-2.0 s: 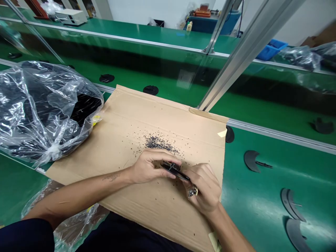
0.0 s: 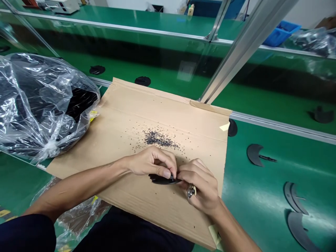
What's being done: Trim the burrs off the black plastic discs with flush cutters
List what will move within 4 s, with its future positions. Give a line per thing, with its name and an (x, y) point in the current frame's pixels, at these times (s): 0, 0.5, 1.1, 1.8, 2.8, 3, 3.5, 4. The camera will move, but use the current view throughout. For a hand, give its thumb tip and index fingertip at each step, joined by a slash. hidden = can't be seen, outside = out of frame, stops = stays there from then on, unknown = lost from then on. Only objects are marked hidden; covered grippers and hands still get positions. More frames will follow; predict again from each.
flush cutters with pale yellow handles: (191, 191) (195, 168) (182, 173) (191, 157) (198, 164) (195, 164) (187, 162) (188, 163)
black plastic disc: (165, 179) (161, 169) (164, 176) (170, 170) (176, 143) (176, 138) (178, 145) (178, 146)
left hand: (173, 177)/(175, 177) (174, 166)/(174, 162) (174, 176)/(174, 171) (173, 160)/(184, 149) (168, 137)/(167, 142) (168, 137)/(168, 136) (170, 144)/(171, 139) (170, 144)/(170, 140)
right hand: (180, 175)/(176, 178) (188, 160)/(184, 160) (184, 162)/(181, 168) (194, 156)/(191, 152) (192, 157)/(192, 147) (186, 160)/(189, 150) (181, 162)/(181, 153) (182, 162)/(181, 151)

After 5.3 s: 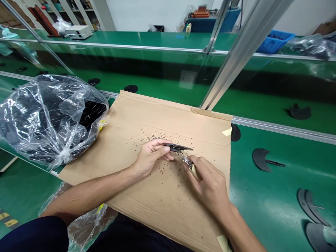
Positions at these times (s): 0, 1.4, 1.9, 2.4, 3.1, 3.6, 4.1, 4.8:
flush cutters with pale yellow handles: (191, 166) (196, 175) (204, 172) (221, 168) (216, 162) (216, 162) (216, 162) (208, 166)
black plastic disc: (177, 148) (167, 96) (156, 96) stops
black plastic crescent piece: (236, 132) (236, 132) (232, 137) (236, 138) (174, 157) (179, 160) (173, 164) (170, 164)
left hand: (172, 146)/(170, 143) (176, 90)/(172, 88) (236, 143)/(237, 137) (254, 157)/(256, 142) (178, 161)/(177, 158) (171, 169)/(177, 154) (169, 168)/(176, 159) (167, 165)/(174, 162)
right hand: (187, 164)/(185, 157) (185, 170)/(186, 165) (193, 165)/(194, 161) (197, 163)/(201, 159) (180, 168)/(178, 158) (188, 166)/(181, 162) (182, 169)/(179, 162) (207, 154)/(201, 151)

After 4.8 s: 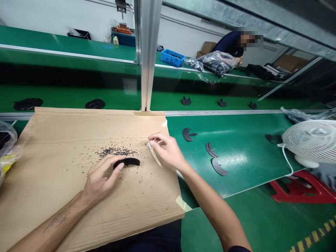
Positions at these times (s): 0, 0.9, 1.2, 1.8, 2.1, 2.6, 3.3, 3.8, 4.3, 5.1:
black plastic crescent piece: (127, 162) (110, 152) (110, 151) (116, 159) (116, 160) (119, 162) (119, 163) (121, 166) (124, 169) (120, 165)
black plastic crescent with stem: (187, 134) (161, 127) (131, 156) (130, 169) (131, 171) (131, 173) (130, 176) (132, 181) (132, 183) (128, 186)
left hand: (121, 164)/(126, 157) (118, 151)/(113, 150) (118, 154)/(116, 143) (124, 165)/(123, 150) (125, 167)/(125, 149) (127, 168)/(127, 157) (128, 167)/(127, 170) (127, 170)/(120, 177) (126, 172)/(126, 177) (127, 171)/(124, 182)
right hand: (150, 140)/(147, 140) (163, 132)/(164, 133) (133, 152)/(133, 152) (131, 165)/(130, 159) (131, 166)/(129, 161) (130, 166)/(128, 165) (131, 167)/(125, 164) (131, 170)/(133, 175) (129, 171)/(132, 179) (135, 172)/(126, 172)

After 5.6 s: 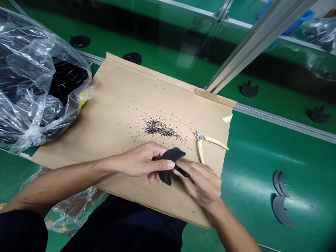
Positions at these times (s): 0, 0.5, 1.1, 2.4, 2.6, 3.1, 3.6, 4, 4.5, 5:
black plastic crescent piece: (171, 156) (171, 157) (170, 159) (172, 168) (172, 166) (170, 164) (169, 164) (171, 167) (176, 165) (164, 145)
black plastic crescent with stem: (167, 175) (166, 176) (163, 174) (161, 182) (162, 182) (162, 182) (162, 182) (163, 186) (164, 185) (175, 152)
left hand: (177, 166)/(169, 173) (176, 167)/(166, 174) (172, 166)/(163, 171) (171, 173)/(167, 182) (171, 175)/(170, 182) (175, 176)/(166, 180) (176, 176)/(168, 179) (174, 177)/(169, 183) (176, 176)/(170, 183) (174, 148)/(168, 154)
right hand: (178, 169)/(173, 160) (179, 170)/(171, 161) (174, 169)/(168, 165) (176, 174)/(169, 174) (176, 176)/(169, 174) (178, 176)/(169, 171) (176, 177)/(167, 170) (173, 178)/(169, 177) (175, 175)/(171, 172) (186, 160)/(187, 156)

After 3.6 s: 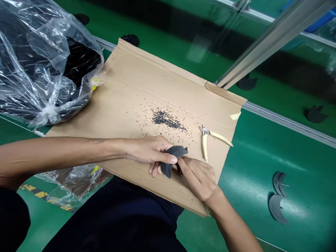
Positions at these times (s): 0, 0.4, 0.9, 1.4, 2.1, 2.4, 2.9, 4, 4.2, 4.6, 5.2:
flush cutters with pale yellow handles: (209, 137) (209, 137) (209, 137) (209, 137) (209, 137) (209, 137) (209, 137) (194, 146) (189, 149) (186, 143) (204, 168)
black plastic crescent piece: (175, 153) (177, 155) (182, 154) (172, 134) (173, 134) (173, 132) (173, 138) (175, 146) (172, 144) (175, 148) (180, 155)
black plastic crescent with stem: (167, 169) (168, 172) (170, 172) (182, 142) (179, 144) (179, 143) (181, 145) (171, 160) (170, 160) (171, 158) (180, 170)
left hand: (181, 164)/(173, 167) (180, 165)/(174, 170) (182, 163)/(175, 169) (183, 137)/(175, 143) (184, 139)/(175, 144) (183, 136)/(175, 142) (180, 141)/(172, 147) (176, 149)/(180, 149) (176, 147)/(180, 151) (180, 146)/(187, 145) (187, 163)/(186, 169)
right hand: (181, 166)/(173, 159) (178, 166)/(174, 165) (180, 164)/(177, 160) (192, 150)/(193, 147) (188, 148)/(189, 148) (188, 148)/(187, 145) (193, 149)/(189, 147) (202, 153)/(198, 136) (197, 155)/(191, 140) (195, 151)/(192, 137) (226, 152)/(216, 142)

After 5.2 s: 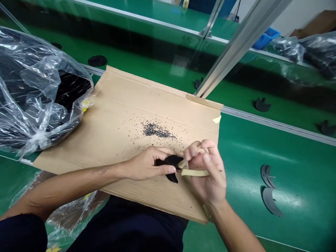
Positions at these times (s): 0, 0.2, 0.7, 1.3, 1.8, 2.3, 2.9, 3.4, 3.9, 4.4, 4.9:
flush cutters with pale yellow handles: (193, 170) (202, 168) (190, 164) (186, 163) (194, 165) (206, 170) (207, 171) (203, 167) (204, 166) (206, 167) (218, 170)
black plastic crescent piece: (171, 161) (165, 146) (163, 150) (163, 153) (166, 154) (170, 155) (168, 154) (167, 154) (167, 154) (167, 154) (171, 155)
black plastic crescent with stem: (172, 175) (163, 164) (163, 165) (164, 165) (171, 167) (178, 171) (179, 172) (179, 170) (183, 169) (185, 169) (187, 171)
left hand: (177, 168)/(178, 173) (170, 153)/(172, 151) (166, 155)/(171, 144) (167, 155)/(174, 150) (162, 164)/(174, 162) (163, 164)/(171, 165) (163, 164)/(172, 163) (162, 165)/(171, 163) (169, 169)/(172, 165) (171, 169)/(167, 173) (175, 170)/(169, 171)
right hand: (206, 151)/(198, 144) (228, 143)/(216, 154) (216, 145)/(206, 158) (204, 152)/(198, 161) (203, 154)/(197, 163) (205, 158)/(197, 164) (204, 161)/(196, 167) (203, 160)/(196, 166) (202, 158)/(195, 164) (203, 155)/(195, 161) (205, 152)/(195, 159)

